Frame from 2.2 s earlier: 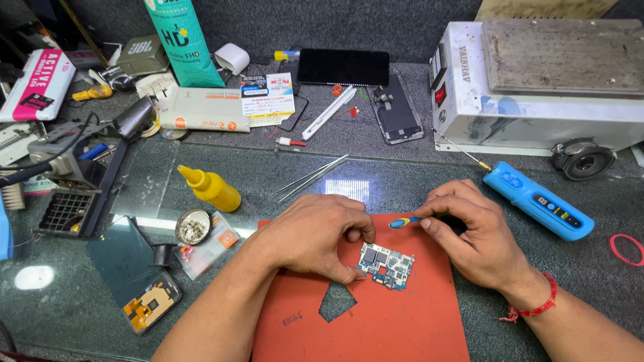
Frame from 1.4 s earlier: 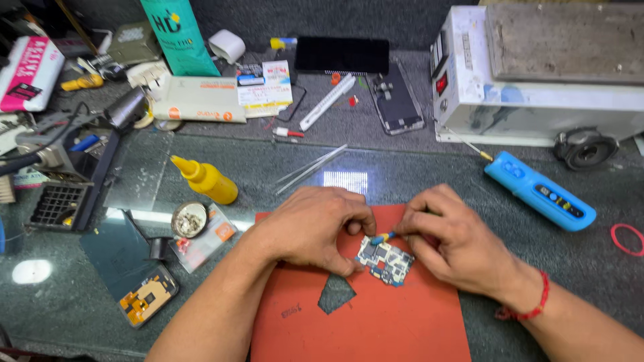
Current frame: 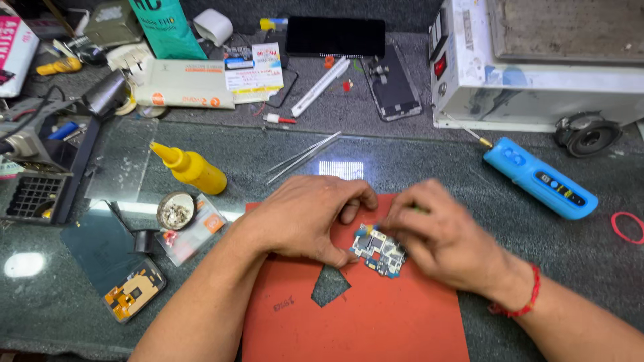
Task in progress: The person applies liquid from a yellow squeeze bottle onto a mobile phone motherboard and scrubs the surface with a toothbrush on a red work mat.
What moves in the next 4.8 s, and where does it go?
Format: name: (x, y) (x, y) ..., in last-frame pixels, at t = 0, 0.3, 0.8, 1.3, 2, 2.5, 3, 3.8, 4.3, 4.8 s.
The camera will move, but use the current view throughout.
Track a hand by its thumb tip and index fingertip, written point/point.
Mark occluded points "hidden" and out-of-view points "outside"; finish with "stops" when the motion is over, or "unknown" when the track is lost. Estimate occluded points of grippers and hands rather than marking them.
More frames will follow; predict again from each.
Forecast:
blue and silver phone motherboard: (378, 251) (379, 254) (380, 255) (382, 256) (378, 247) (377, 240) (382, 239) stops
blue, yellow and green toothbrush: (376, 227) (383, 225) (383, 223) (393, 227) (412, 250) (393, 249) (387, 231) (400, 252) (405, 248) (397, 235)
left hand: (345, 261)/(366, 209) (344, 266)/(366, 209) (347, 267)/(366, 211) (344, 268)/(365, 218) (346, 251)/(363, 226) (377, 278)/(371, 210) (369, 269)/(389, 210) (370, 271)/(400, 180) (371, 272)/(388, 206) (370, 272)/(384, 213)
right hand: (400, 235)/(390, 230) (401, 233)/(397, 225) (402, 230)/(393, 222) (412, 229)/(403, 222) (436, 252)/(429, 248) (412, 255)/(406, 249) (402, 233)/(392, 229) (418, 254)/(411, 250) (426, 249)/(421, 247) (419, 240)/(409, 231)

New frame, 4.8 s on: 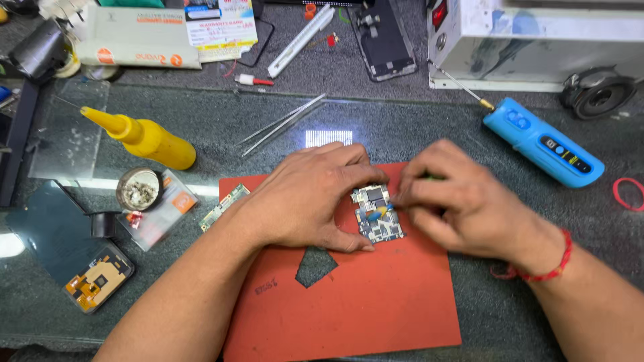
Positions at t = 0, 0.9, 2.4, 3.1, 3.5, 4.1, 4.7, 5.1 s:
blue, yellow and green toothbrush: (391, 207) (380, 223) (410, 203) (411, 198) (393, 217) (401, 201) (390, 220) (399, 210)
right hand: (415, 212)/(404, 203) (403, 231)/(393, 221) (433, 203)/(423, 199) (433, 196)/(426, 195) (413, 223)/(404, 218) (423, 201)/(414, 197) (414, 222)/(403, 218) (425, 212)/(415, 209)

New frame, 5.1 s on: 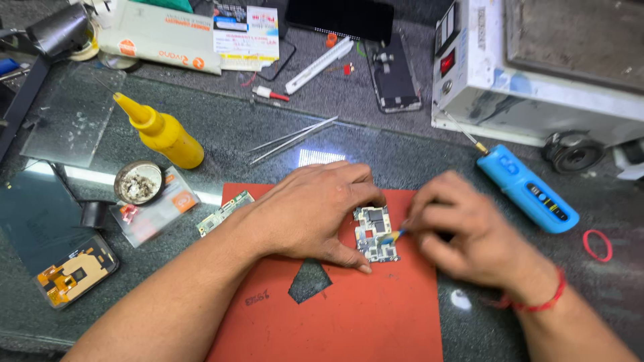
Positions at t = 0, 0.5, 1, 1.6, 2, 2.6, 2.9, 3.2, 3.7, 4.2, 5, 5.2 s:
blue and silver phone motherboard: (375, 234) (376, 236) (374, 237) (368, 238) (359, 242) (363, 242) (364, 240) (361, 239) (365, 242) (373, 238) (363, 229) (363, 230)
blue, yellow and green toothbrush: (401, 232) (407, 241) (400, 245) (397, 241) (383, 250) (389, 227) (391, 230) (385, 229) (424, 184) (413, 189) (407, 206) (407, 205)
left hand: (363, 274)/(373, 206) (366, 275)/(368, 205) (358, 263)/(376, 210) (371, 272)/(358, 214) (362, 272)/(351, 214) (366, 271)/(356, 214) (368, 270)/(354, 215) (365, 268)/(349, 214) (356, 270)/(352, 222) (363, 253)/(383, 204) (358, 275)/(369, 200) (363, 275)/(371, 203)
right hand: (424, 237)/(416, 232) (431, 244)/(423, 240) (426, 254)/(419, 246) (421, 249)/(421, 242) (408, 257)/(403, 252) (412, 234)/(404, 229) (419, 241)/(405, 229) (416, 240)/(403, 228) (431, 192)/(426, 183) (419, 196)/(415, 185) (423, 214)/(414, 205) (430, 216)/(416, 208)

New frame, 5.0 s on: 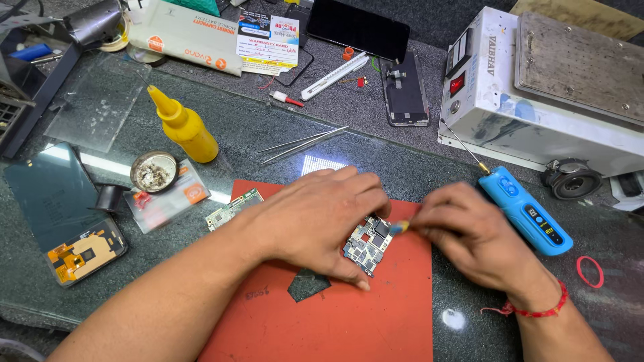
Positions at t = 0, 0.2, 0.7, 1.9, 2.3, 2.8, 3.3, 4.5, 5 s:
blue, yellow and green toothbrush: (411, 224) (411, 223) (378, 239) (393, 237) (417, 210) (416, 207) (414, 212) (410, 208) (386, 243)
yellow squeeze bottle: (187, 131) (187, 131) (187, 131) (187, 131) (187, 131) (201, 128) (321, 232) (206, 128) (208, 134)
left hand: (360, 288)/(375, 216) (364, 289)/(377, 218) (359, 284)/(373, 215) (354, 276)/(375, 218) (395, 256)/(386, 213) (225, 141)/(195, 121) (303, 229)/(318, 206) (235, 140)/(199, 115) (350, 253)/(351, 204)
right hand: (426, 234)/(418, 224) (433, 237)/(419, 227) (407, 253)/(393, 248) (413, 245)/(403, 233) (425, 216)/(417, 206) (423, 213)/(415, 203) (421, 220)/(412, 208) (417, 214)/(410, 204) (401, 251)/(395, 243)

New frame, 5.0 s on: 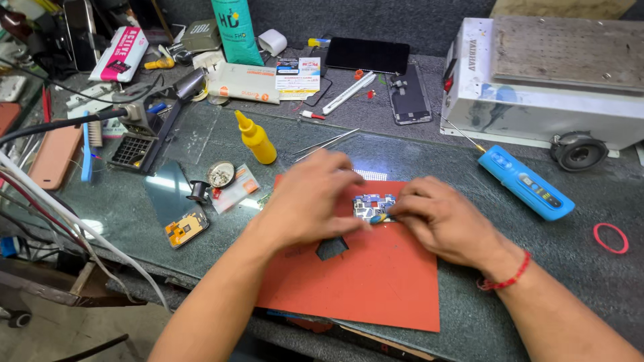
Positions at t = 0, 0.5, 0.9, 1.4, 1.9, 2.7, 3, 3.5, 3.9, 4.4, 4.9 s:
blue, yellow and green toothbrush: (391, 216) (397, 204) (399, 209) (389, 217) (387, 220) (394, 211) (405, 195) (403, 199) (400, 202) (403, 203) (406, 208)
left hand: (357, 221)/(352, 182) (362, 236)/(366, 199) (363, 233)/(364, 198) (363, 228)/(363, 195) (363, 226)/(361, 195) (360, 225)/(364, 193) (361, 227)/(363, 195) (361, 230)/(360, 198) (363, 232)/(361, 199) (363, 235)/(364, 198) (357, 233)/(363, 197)
right hand: (405, 221)/(398, 215) (412, 211)/(403, 203) (421, 217)/(405, 205) (414, 222)/(396, 213) (409, 225)/(394, 218) (412, 217)/(399, 209) (420, 197)/(408, 190) (417, 202)/(406, 196) (419, 207)/(408, 199) stops

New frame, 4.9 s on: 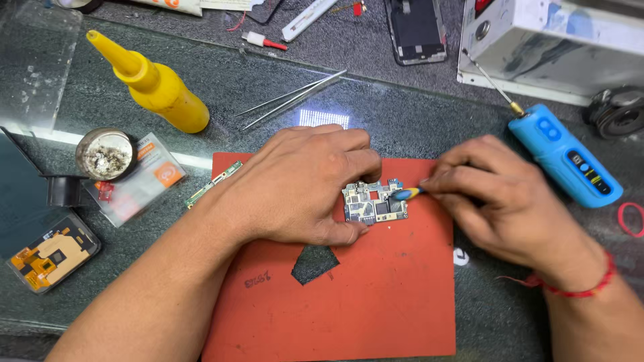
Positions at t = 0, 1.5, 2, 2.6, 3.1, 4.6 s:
blue, yellow and green toothbrush: (421, 191) (410, 197) (418, 187) (409, 197) (406, 210) (406, 185)
right hand: (437, 191)/(430, 184) (427, 206)/(419, 194) (438, 192)/(430, 183) (434, 202)/(425, 197) (430, 217)/(420, 209) (421, 189)/(414, 181)

